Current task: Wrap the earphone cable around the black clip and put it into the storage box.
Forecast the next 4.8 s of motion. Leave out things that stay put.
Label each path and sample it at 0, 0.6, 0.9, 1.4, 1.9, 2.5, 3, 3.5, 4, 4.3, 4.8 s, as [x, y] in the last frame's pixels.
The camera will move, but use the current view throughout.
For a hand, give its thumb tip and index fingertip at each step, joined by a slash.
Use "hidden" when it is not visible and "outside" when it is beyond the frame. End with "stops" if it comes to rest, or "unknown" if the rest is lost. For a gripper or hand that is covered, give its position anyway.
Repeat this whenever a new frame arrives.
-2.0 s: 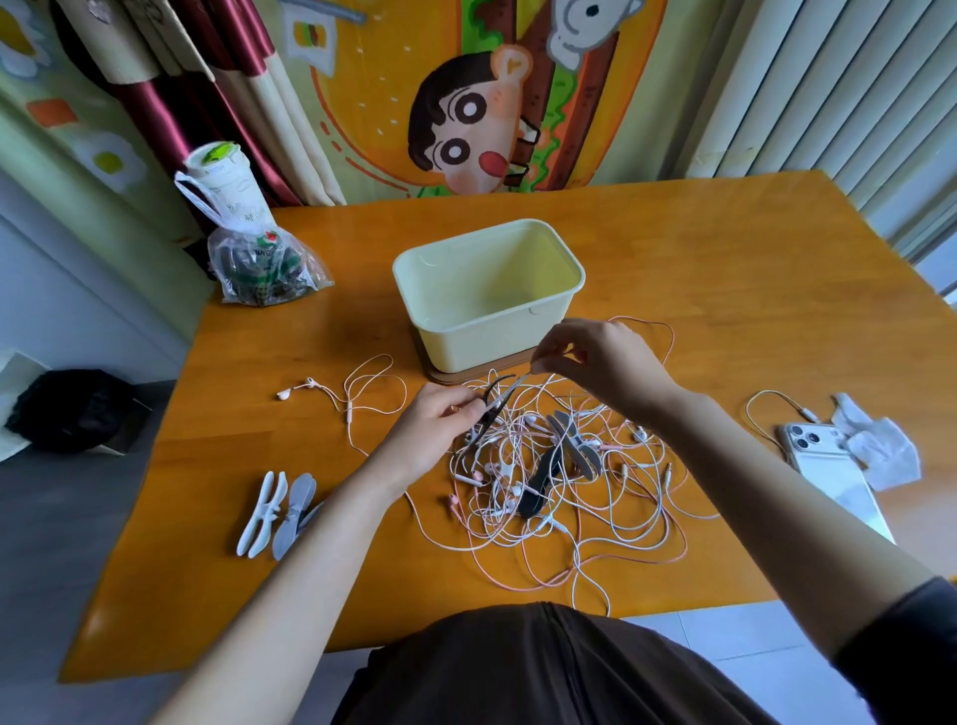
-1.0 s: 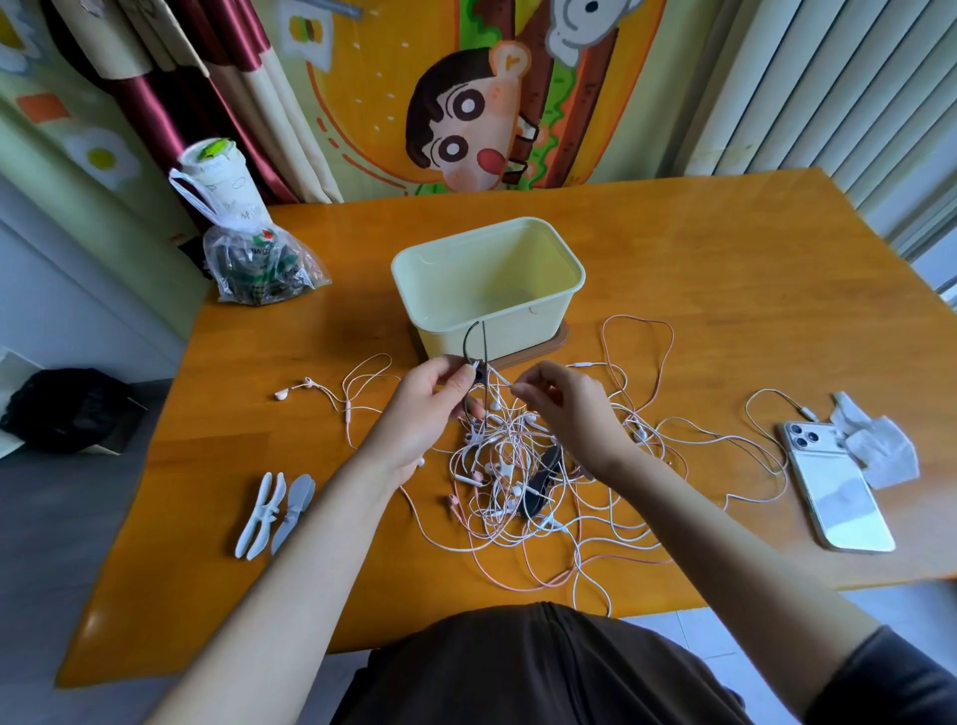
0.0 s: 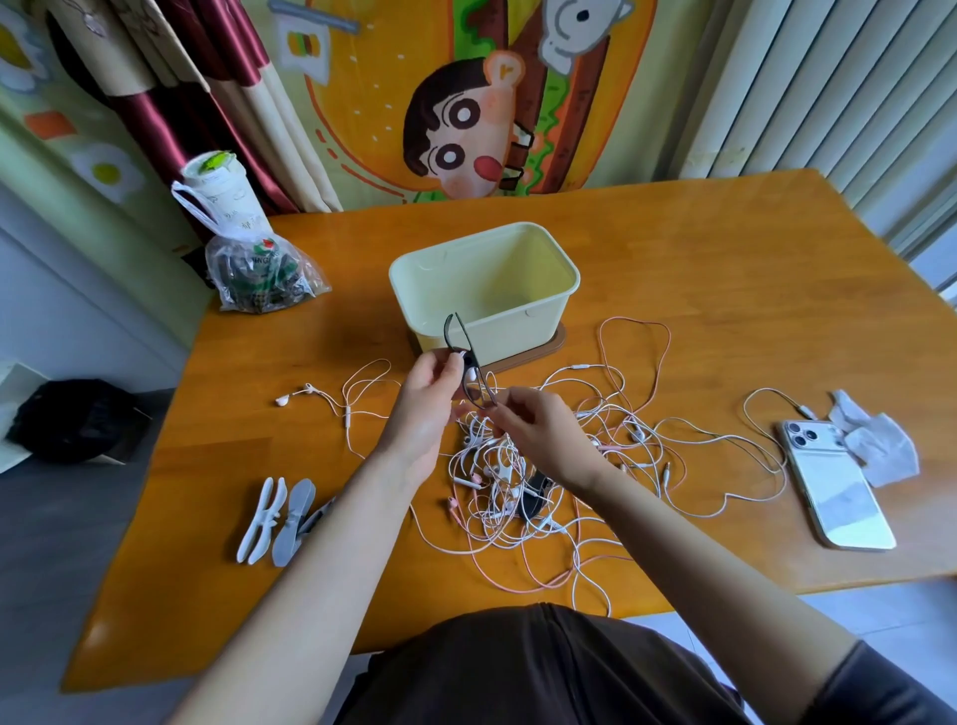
black cable clip: [467, 360] [483, 401] [489, 410] [500, 397] [472, 334] [478, 364] [502, 410] [519, 406] [521, 406] [520, 409] [505, 374]
white wired earphones: [484, 392] [498, 413] [505, 411] [512, 400] [496, 374] [487, 395] [515, 405] [521, 391] [520, 398] [520, 404] [508, 381]
left hand: [456, 357]/[473, 351] [475, 399]/[482, 395] [481, 398]/[490, 384] [496, 399]/[511, 386] [464, 338]/[477, 317] [471, 369]/[471, 354] [503, 392]/[515, 394] [517, 388]/[534, 403] [511, 398]/[532, 396] [512, 399]/[536, 396] [494, 375]/[512, 366]
right hand: [489, 406]/[490, 428] [507, 402]/[502, 402] [522, 380]/[517, 378] [531, 375]/[520, 380] [511, 375]/[507, 397] [494, 403]/[493, 416] [532, 363]/[534, 366] [541, 352]/[544, 360] [547, 349]/[545, 357] [547, 351]/[542, 363] [522, 391]/[521, 402]

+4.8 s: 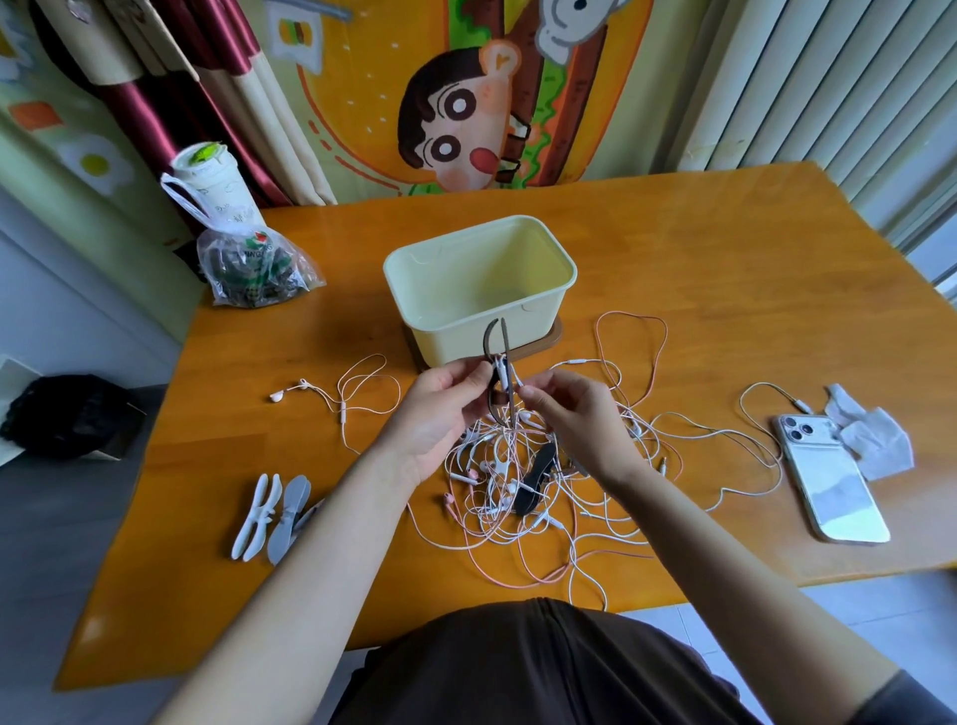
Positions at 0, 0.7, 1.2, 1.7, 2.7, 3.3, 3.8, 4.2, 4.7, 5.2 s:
black cable clip: [501, 369] [476, 363] [507, 397] [511, 403] [465, 339] [473, 348] [495, 386] [503, 391] [503, 366] [473, 353]
white wired earphones: [504, 377] [482, 373] [509, 409] [517, 405] [473, 346] [478, 354] [495, 399] [506, 397] [505, 373] [481, 359]
left hand: [490, 371]/[508, 361] [466, 359]/[474, 361] [495, 397]/[500, 387] [506, 395]/[515, 385] [452, 339]/[462, 331] [463, 351]/[470, 342] [478, 385]/[481, 370] [496, 385]/[504, 373] [496, 367]/[511, 348] [467, 360]/[471, 347]
right hand: [518, 386]/[517, 398] [501, 410]/[489, 424] [526, 390]/[524, 390] [541, 368]/[545, 371] [504, 381]/[485, 408] [504, 393]/[514, 428] [515, 384]/[511, 416] [536, 356]/[534, 360] [518, 377]/[518, 410] [509, 396]/[495, 422]

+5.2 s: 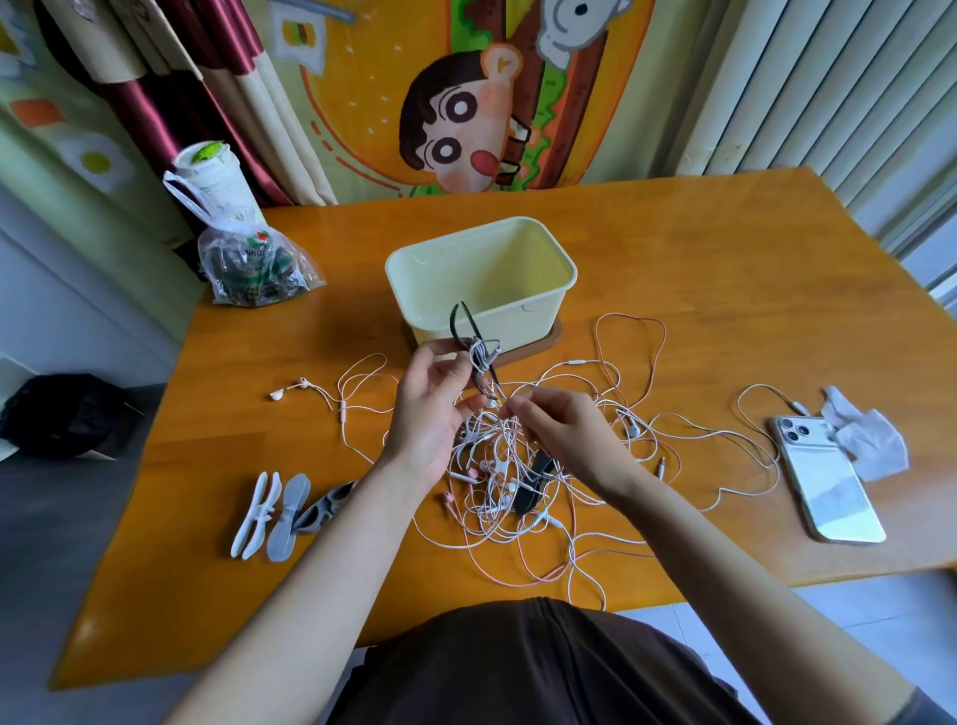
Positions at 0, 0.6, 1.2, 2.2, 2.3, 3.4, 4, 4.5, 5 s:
black cable clip: [476, 351] [509, 416] [502, 361] [508, 430] [511, 428] [492, 376] [487, 382] [496, 407] [508, 463]
white wired earphones: [483, 357] [515, 420] [503, 367] [506, 440] [508, 439] [495, 382] [491, 386] [498, 424] [507, 476]
left hand: [469, 358]/[473, 345] [503, 417]/[515, 403] [495, 371]/[507, 344] [490, 427]/[503, 418] [492, 426]/[507, 417] [488, 386]/[492, 369] [480, 385]/[489, 374] [479, 408]/[485, 400] [501, 465]/[517, 453]
right hand: [511, 394]/[497, 419] [563, 360]/[550, 385] [521, 389]/[507, 428] [552, 397]/[542, 407] [556, 394]/[546, 402] [518, 424]/[499, 443] [515, 429]/[505, 455] [521, 439]/[519, 452] [546, 422]/[542, 418]

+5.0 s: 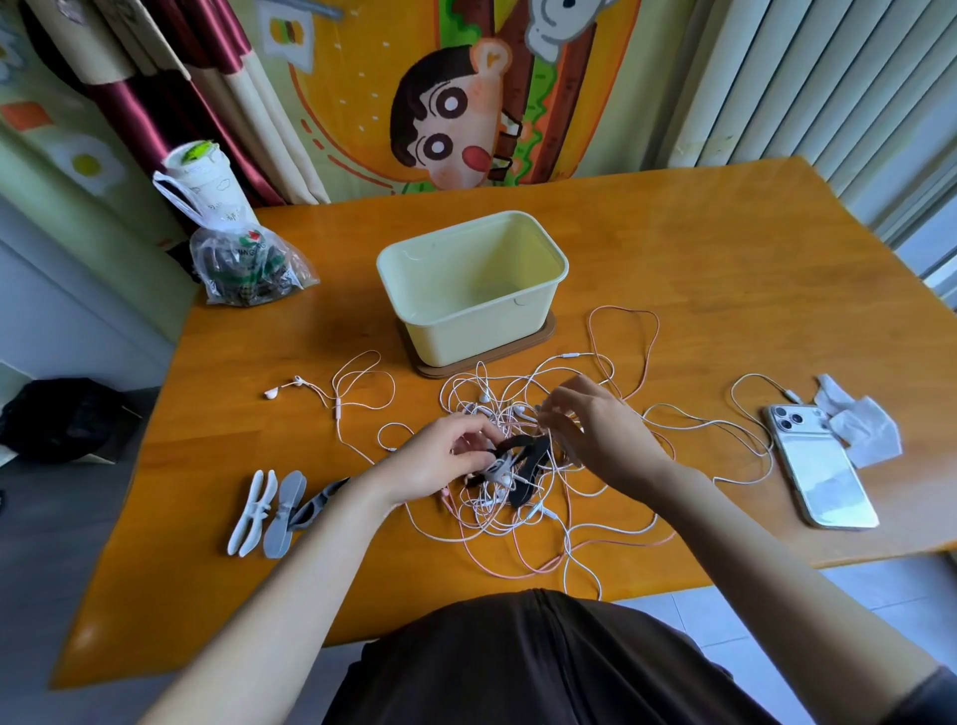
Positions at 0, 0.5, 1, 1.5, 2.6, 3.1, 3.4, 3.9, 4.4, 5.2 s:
black cable clip: [501, 454] [507, 395] [473, 366] [474, 365] [493, 456] [508, 441] [489, 363] [468, 366] [504, 419] [496, 370]
white wired earphones: [499, 468] [510, 402] [475, 369] [480, 377] [494, 468] [510, 450] [491, 370] [473, 372] [501, 431] [499, 376]
left hand: [493, 457]/[509, 445] [501, 400]/[507, 374] [467, 372]/[467, 347] [467, 374]/[468, 359] [483, 463]/[500, 451] [502, 453]/[508, 433] [480, 373]/[484, 348] [461, 374]/[461, 362] [491, 418]/[504, 410] [487, 377]/[490, 352]
right hand: [538, 414]/[535, 410] [525, 391]/[523, 433] [509, 407]/[499, 420] [508, 405]/[494, 416] [577, 399]/[563, 395] [575, 380]/[566, 380] [527, 410]/[523, 408] [515, 420]/[504, 419] [541, 387]/[540, 387] [514, 405]/[513, 429]

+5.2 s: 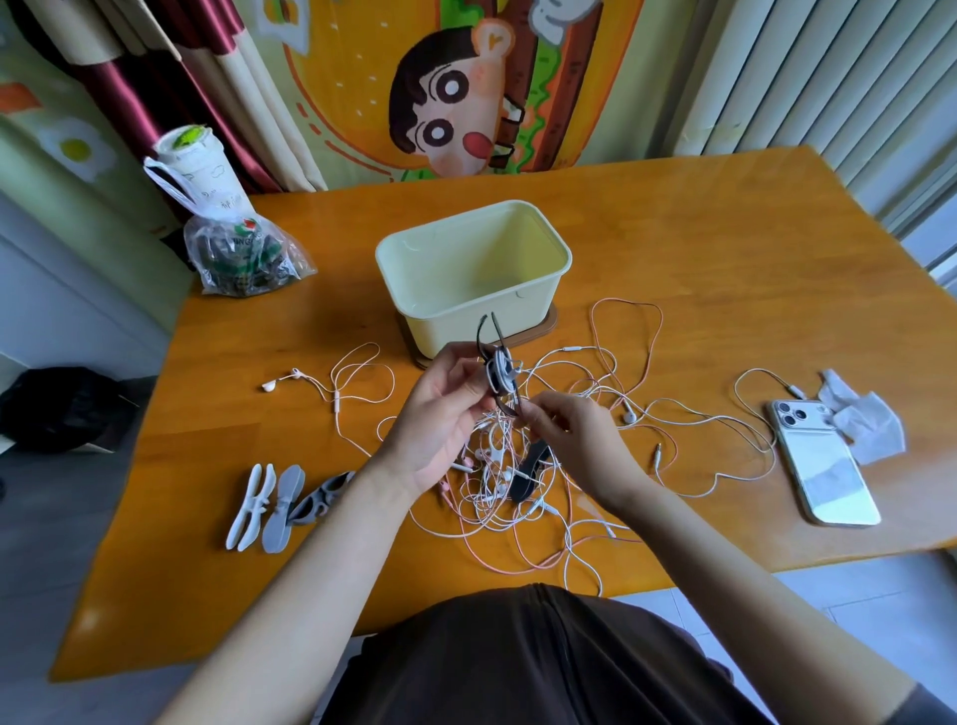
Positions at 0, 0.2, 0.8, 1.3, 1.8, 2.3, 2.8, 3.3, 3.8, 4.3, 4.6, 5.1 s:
black cable clip: [498, 368] [482, 363] [494, 409] [507, 437] [512, 437] [496, 380] [480, 386] [511, 434] [518, 440] [513, 392] [495, 374] [515, 394]
white wired earphones: [501, 374] [487, 368] [494, 423] [507, 444] [512, 444] [497, 384] [483, 398] [511, 443] [518, 447] [516, 398] [496, 377] [519, 406]
left hand: [489, 375]/[492, 350] [477, 374]/[478, 353] [476, 417]/[486, 406] [496, 437]/[510, 421] [502, 437]/[514, 418] [490, 387]/[491, 367] [467, 393]/[469, 380] [500, 435]/[511, 421] [505, 438]/[517, 423] [506, 403]/[507, 380] [487, 378]/[493, 359] [509, 399]/[510, 386]
right hand: [516, 403]/[515, 427] [513, 419]/[511, 439] [531, 403]/[521, 403] [549, 384]/[541, 382] [553, 368]/[542, 369] [520, 413]/[512, 435] [515, 425]/[499, 437] [551, 391]/[538, 397] [552, 389]/[543, 390] [531, 393]/[528, 407] [518, 419]/[510, 429] [513, 423]/[506, 421]

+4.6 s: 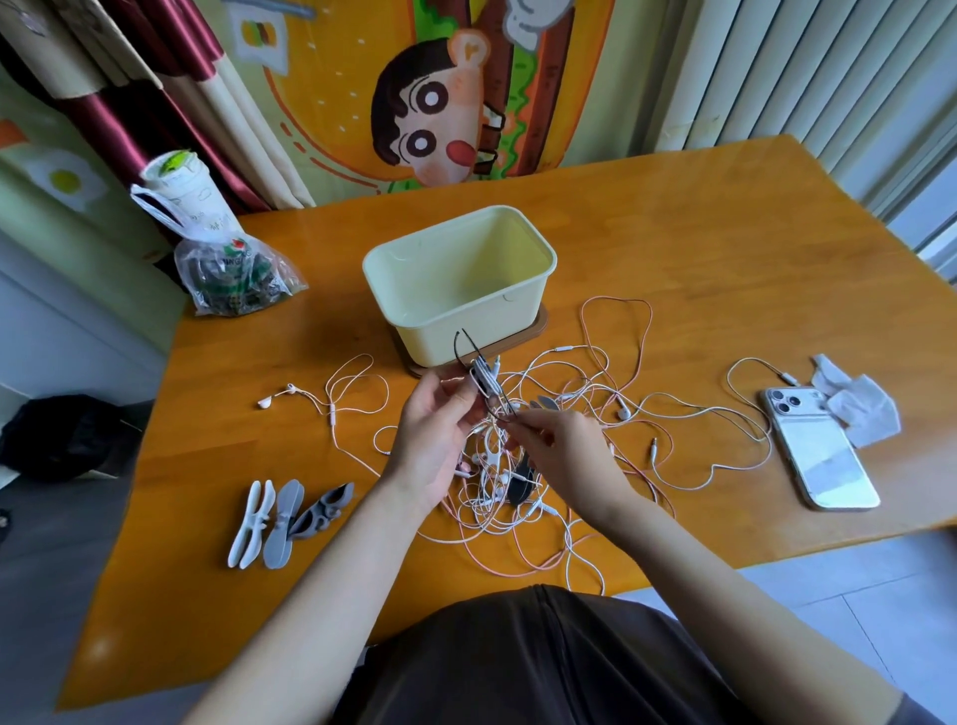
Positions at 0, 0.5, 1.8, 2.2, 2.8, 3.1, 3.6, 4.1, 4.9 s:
black cable clip: [483, 378] [504, 396] [473, 390] [484, 395] [485, 384] [482, 383] [486, 383] [465, 380] [467, 393]
white wired earphones: [484, 381] [509, 408] [493, 390] [498, 387] [494, 376] [492, 377] [502, 379] [481, 373] [485, 395]
left hand: [475, 382]/[480, 363] [499, 402]/[499, 389] [478, 394]/[482, 391] [476, 392]/[488, 378] [481, 382]/[492, 368] [473, 387]/[488, 358] [481, 388]/[495, 355] [454, 384]/[459, 356] [461, 396]/[464, 365]
right hand: [508, 421]/[501, 432] [502, 425]/[497, 424] [489, 409]/[494, 400] [499, 391]/[510, 390] [503, 387]/[504, 388] [499, 385]/[507, 384] [504, 387]/[503, 387] [501, 385]/[509, 361] [513, 372]/[496, 382]

